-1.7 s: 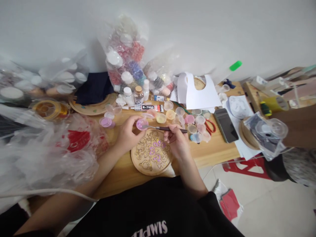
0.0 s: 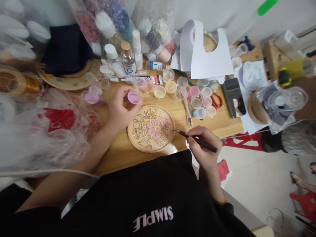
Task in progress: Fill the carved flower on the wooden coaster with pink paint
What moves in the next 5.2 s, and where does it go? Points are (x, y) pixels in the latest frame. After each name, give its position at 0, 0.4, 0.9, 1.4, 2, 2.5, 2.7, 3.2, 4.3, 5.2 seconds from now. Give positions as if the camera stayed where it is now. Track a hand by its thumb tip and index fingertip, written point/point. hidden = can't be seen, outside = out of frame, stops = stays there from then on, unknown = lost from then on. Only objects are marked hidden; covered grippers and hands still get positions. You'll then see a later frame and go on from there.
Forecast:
palette knife with dark handle: (192, 138) (192, 138) (192, 138) (191, 138) (192, 138) (191, 138) (191, 138) (191, 138) (200, 132) (161, 109)
left hand: (141, 101)/(133, 93) (140, 102)/(133, 92) (139, 103)/(134, 93) (139, 103)/(134, 93) (140, 102)/(134, 93) (140, 103)/(135, 93) (140, 103)/(135, 93) (139, 104)/(135, 93) (139, 103)/(136, 94) (141, 102)/(141, 96)
right hand: (189, 137)/(186, 138) (190, 138)/(187, 139) (190, 138)/(186, 140) (189, 138)/(185, 140) (190, 137)/(186, 140) (190, 137)/(187, 140) (189, 137)/(186, 140) (189, 137)/(185, 140) (202, 132)/(199, 133) (158, 106)/(157, 111)

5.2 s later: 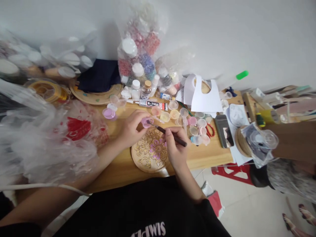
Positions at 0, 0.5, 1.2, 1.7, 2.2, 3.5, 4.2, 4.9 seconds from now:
palette knife with dark handle: (167, 133) (168, 129) (183, 139) (190, 157) (189, 160) (188, 162) (187, 163) (190, 162)
left hand: (149, 123)/(151, 119) (148, 123)/(149, 120) (148, 124)/(146, 115) stops
right hand: (166, 130)/(164, 134) (169, 123)/(169, 130) (187, 136)/(186, 140) (191, 155)/(190, 157) (187, 159)/(186, 159) (187, 161)/(185, 162) (186, 162)/(184, 162) (189, 160)/(187, 162)

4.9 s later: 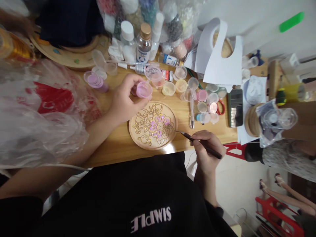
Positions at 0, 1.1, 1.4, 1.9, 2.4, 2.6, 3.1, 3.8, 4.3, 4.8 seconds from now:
small cup of pink paint: (144, 90) (142, 90) (143, 90) (143, 90) (143, 92) (145, 93) (146, 94) (147, 96) (146, 95) (142, 90)
palette knife with dark handle: (195, 141) (196, 137) (195, 137) (194, 138) (199, 134) (204, 128) (175, 108) (173, 102) (177, 105) (201, 134)
left hand: (147, 98)/(144, 85) (147, 98)/(143, 85) (147, 97)/(144, 86) (147, 98)/(144, 86) (146, 98)/(144, 87) (145, 99)/(147, 88) (147, 95)/(151, 90) (149, 96)/(153, 91) (148, 98)/(148, 91) (146, 96)/(143, 87)
right hand: (193, 139)/(191, 141) (197, 130)/(192, 138) (195, 130)/(191, 138) (195, 131)/(190, 139) (205, 126)/(200, 135) (213, 120)/(205, 130) (172, 102)/(170, 107) (176, 91)/(176, 106) (183, 98)/(181, 107) (206, 130)/(204, 136)

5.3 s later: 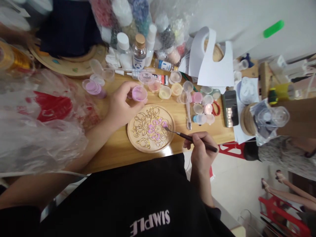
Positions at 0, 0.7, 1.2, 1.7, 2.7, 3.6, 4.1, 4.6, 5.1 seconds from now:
palette knife with dark handle: (191, 138) (191, 138) (195, 133) (193, 135) (190, 138) stops
right hand: (192, 134)/(190, 141) (188, 134)/(189, 137) (191, 127)/(194, 132) (190, 132)/(191, 136) (188, 136)/(188, 140) (187, 133)/(189, 137) (188, 134)/(190, 139) (188, 133)/(190, 139) (187, 131)/(189, 137)

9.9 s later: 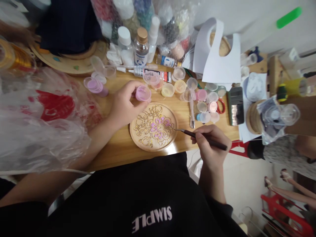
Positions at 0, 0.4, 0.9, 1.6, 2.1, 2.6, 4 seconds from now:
palette knife with dark handle: (197, 136) (198, 136) (196, 136) (196, 136) (195, 136) (199, 137) (195, 124)
right hand: (195, 133)/(195, 136) (196, 133)/(195, 136) (194, 133)/(194, 137) (196, 132)/(195, 136) (194, 133)/(193, 137) (197, 133)/(196, 138) (197, 118)/(194, 124)

